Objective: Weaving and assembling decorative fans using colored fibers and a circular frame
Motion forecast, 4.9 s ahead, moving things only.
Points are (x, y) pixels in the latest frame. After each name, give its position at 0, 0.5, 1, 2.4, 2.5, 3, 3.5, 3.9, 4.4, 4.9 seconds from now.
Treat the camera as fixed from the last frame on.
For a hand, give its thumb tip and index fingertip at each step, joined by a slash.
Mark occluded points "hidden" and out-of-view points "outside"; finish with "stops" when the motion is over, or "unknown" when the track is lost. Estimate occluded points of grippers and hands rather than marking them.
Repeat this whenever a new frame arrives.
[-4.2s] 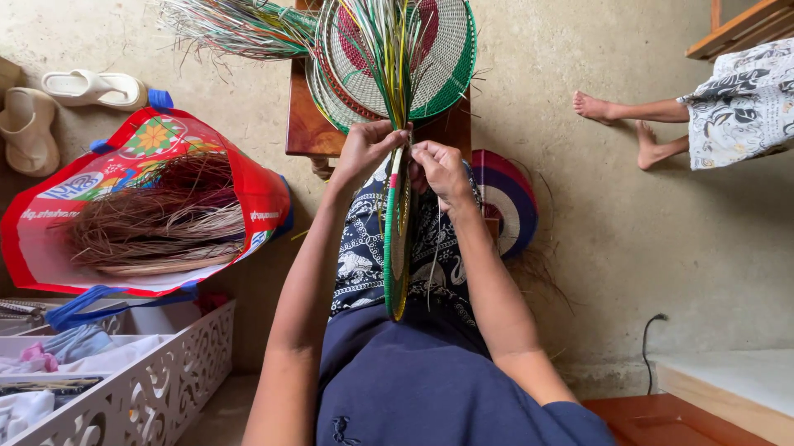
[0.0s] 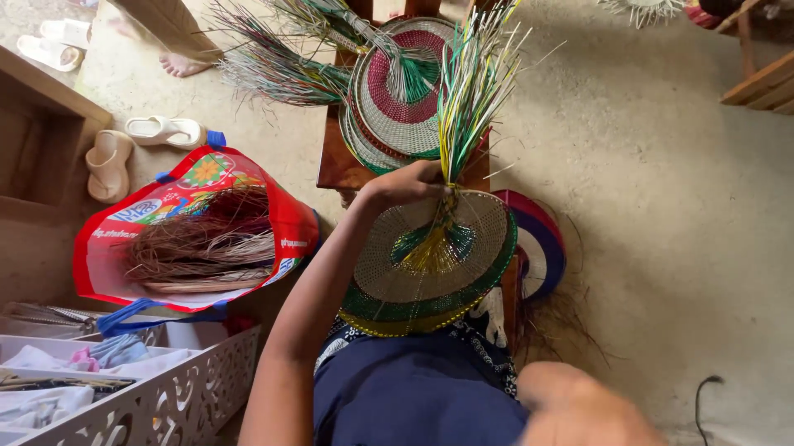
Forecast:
green, white and yellow woven fan with fiber handle: (434, 242) (424, 235) (424, 236) (421, 234) stops
left hand: (445, 192)/(459, 182) (440, 186)/(449, 171) (434, 172)/(429, 182) (432, 174)/(429, 182) (433, 175)/(430, 184) (437, 179)/(435, 184) (432, 184)/(438, 182) (429, 182)/(436, 177) stops
right hand: outside/(624, 444) (436, 169)/(445, 171) (447, 172)/(450, 167) (439, 168)/(445, 164) (442, 170)/(449, 166) (435, 172)/(440, 170) (433, 165)/(437, 167) (482, 187)/(488, 185) (429, 175)/(432, 168) (432, 172)/(432, 174)

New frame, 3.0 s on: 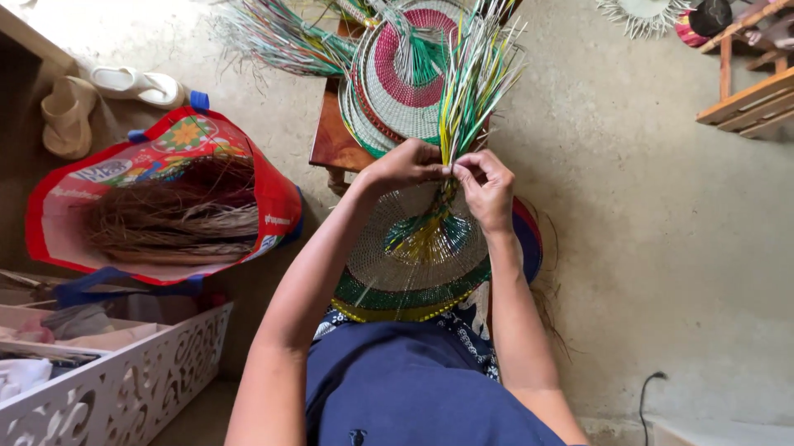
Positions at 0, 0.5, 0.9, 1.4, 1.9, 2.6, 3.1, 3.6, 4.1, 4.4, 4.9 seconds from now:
left hand: (450, 172)/(446, 177) (443, 177)/(450, 175) (439, 174)/(447, 170) (434, 174)/(443, 170) (439, 170)/(447, 166) (427, 168)/(434, 171) (443, 178)/(451, 178) (445, 180)/(453, 179) (446, 179)/(449, 181) (440, 177)/(444, 180) (438, 175)/(445, 175)
right hand: (450, 165)/(455, 164) (450, 158)/(453, 161) (507, 189)/(513, 187) (443, 168)/(446, 161) (446, 164)/(446, 167) (397, 229)/(398, 232) (451, 181)/(448, 177) (463, 172)/(454, 162) (447, 168)/(452, 170) (496, 148)/(495, 153) (482, 149)/(478, 151)

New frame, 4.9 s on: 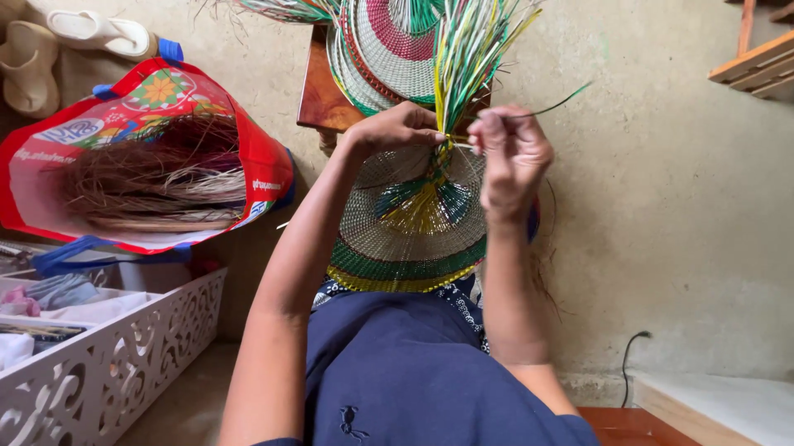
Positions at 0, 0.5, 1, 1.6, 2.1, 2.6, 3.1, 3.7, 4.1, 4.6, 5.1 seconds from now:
green, white and yellow woven fan with fiber handle: (422, 203) (419, 205) (422, 204) (421, 208) (421, 208) (429, 207) (427, 210) (419, 206) (420, 215) (421, 227) (414, 230)
left hand: (438, 140)/(445, 140) (429, 140)/(438, 141) (438, 140)/(445, 141) (436, 149)/(447, 148) (436, 145)/(446, 142) (446, 149)/(456, 146) (446, 149)/(454, 150) (432, 139)/(441, 138) (439, 160)/(443, 154) (428, 177)/(418, 183) (422, 185)/(405, 192)
right hand: (488, 112)/(484, 114) (434, 116)/(428, 110) (457, 131)/(454, 126) (446, 166)/(450, 168) (467, 177)/(472, 181) (453, 131)/(464, 129) (457, 135)/(460, 143) (388, 275)/(397, 276) (489, 183)/(491, 175) (433, 237)/(434, 240) (411, 244)/(415, 248)

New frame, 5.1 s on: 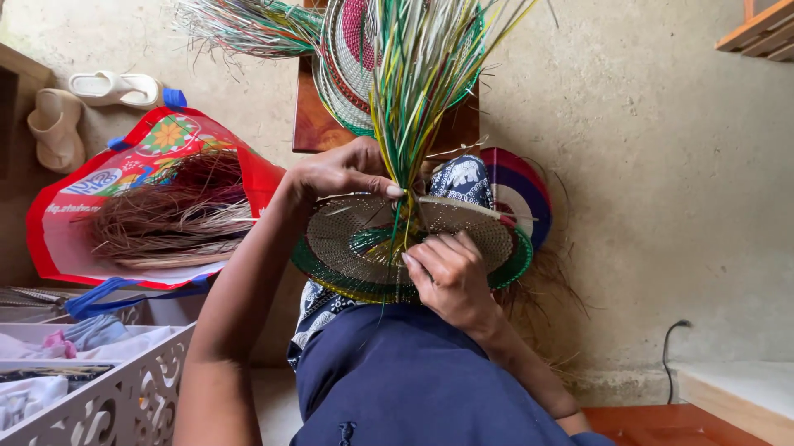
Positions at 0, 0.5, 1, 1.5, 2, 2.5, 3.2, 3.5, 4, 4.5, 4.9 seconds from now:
green, white and yellow woven fan with fiber handle: (402, 242) (400, 244) (394, 201) (401, 213) (382, 217) (350, 220) (300, 223) (282, 229) (243, 246) (348, 232) (335, 234)
left hand: (403, 197)/(388, 206) (439, 217)/(455, 162) (494, 151)/(494, 140) (493, 206)/(487, 206) (477, 220)/(469, 211) (451, 196)/(448, 199) (404, 193)/(396, 200) (392, 216)/(386, 222) (341, 225)/(338, 223) (431, 209)/(423, 202) (417, 230)/(406, 228)
right hand: (402, 255)/(408, 259) (422, 243)/(427, 250) (548, 192)/(543, 183) (588, 174)/(551, 206) (616, 173)/(571, 200) (466, 190)/(467, 186) (481, 219)/(478, 210) (425, 222)/(417, 218) (509, 225)/(503, 228) (420, 216)/(437, 193) (490, 182)/(469, 214)

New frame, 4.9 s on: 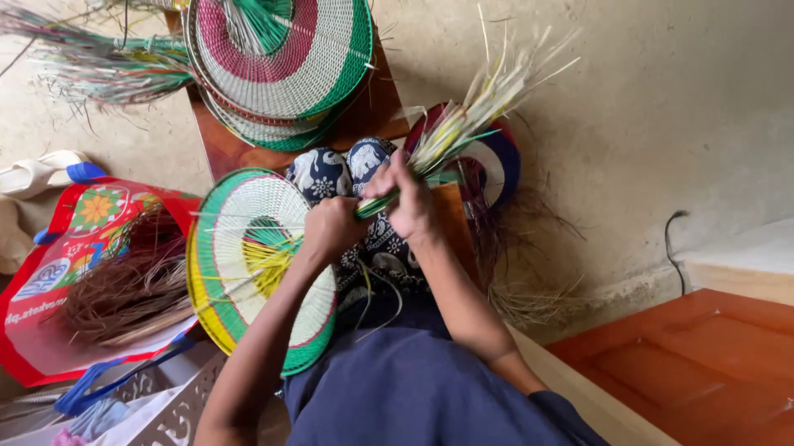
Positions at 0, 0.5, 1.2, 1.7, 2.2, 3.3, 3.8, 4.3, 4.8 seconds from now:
green, white and yellow woven fan with fiber handle: (273, 258) (285, 271) (270, 278) (263, 286) (245, 294) (235, 316) (251, 307) (251, 300) (244, 304)
left hand: (363, 219)/(355, 220) (376, 219)/(368, 220) (317, 176)/(316, 196) (308, 175)/(305, 204) (296, 176)/(289, 215) (286, 199)/(277, 229) (299, 198)/(283, 233) (327, 182)/(311, 205) (333, 194)/(318, 223)
right hand: (404, 152)/(396, 191) (390, 152)/(385, 193) (492, 256)/(475, 243) (422, 224)/(415, 209) (366, 188)/(366, 170) (388, 116)/(382, 121) (318, 168)/(316, 163) (312, 180)/(309, 173) (359, 141)/(348, 126)

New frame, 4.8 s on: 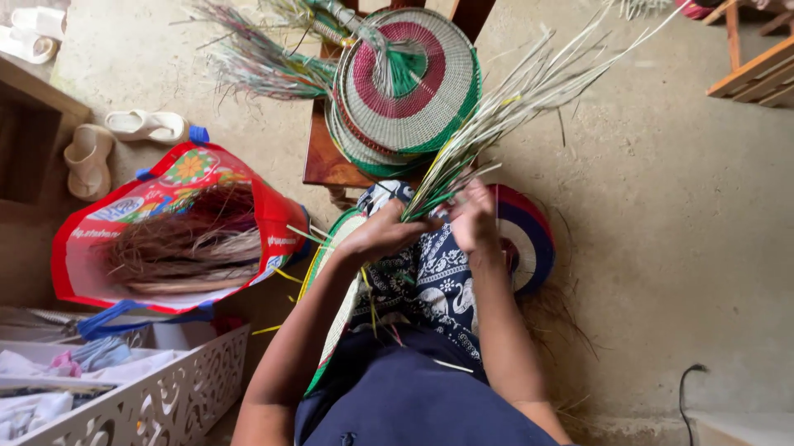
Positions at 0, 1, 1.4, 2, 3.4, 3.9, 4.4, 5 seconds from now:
green, white and yellow woven fan with fiber handle: (335, 279) (351, 280) (351, 287) (348, 286) (346, 281) (345, 280) (349, 268) (359, 261)
left hand: (442, 216)/(422, 234) (418, 188)/(402, 221) (425, 192)/(404, 225) (421, 192)/(405, 219) (425, 192)/(405, 219) (438, 206)/(421, 209) (469, 195)/(446, 208) (482, 217)/(468, 218)
right hand: (458, 186)/(454, 172) (555, 178)/(539, 165) (488, 191)/(459, 190) (465, 195)/(453, 179) (459, 201)/(454, 200) (484, 203)/(472, 209) (421, 303)/(416, 278) (498, 179)/(482, 199)

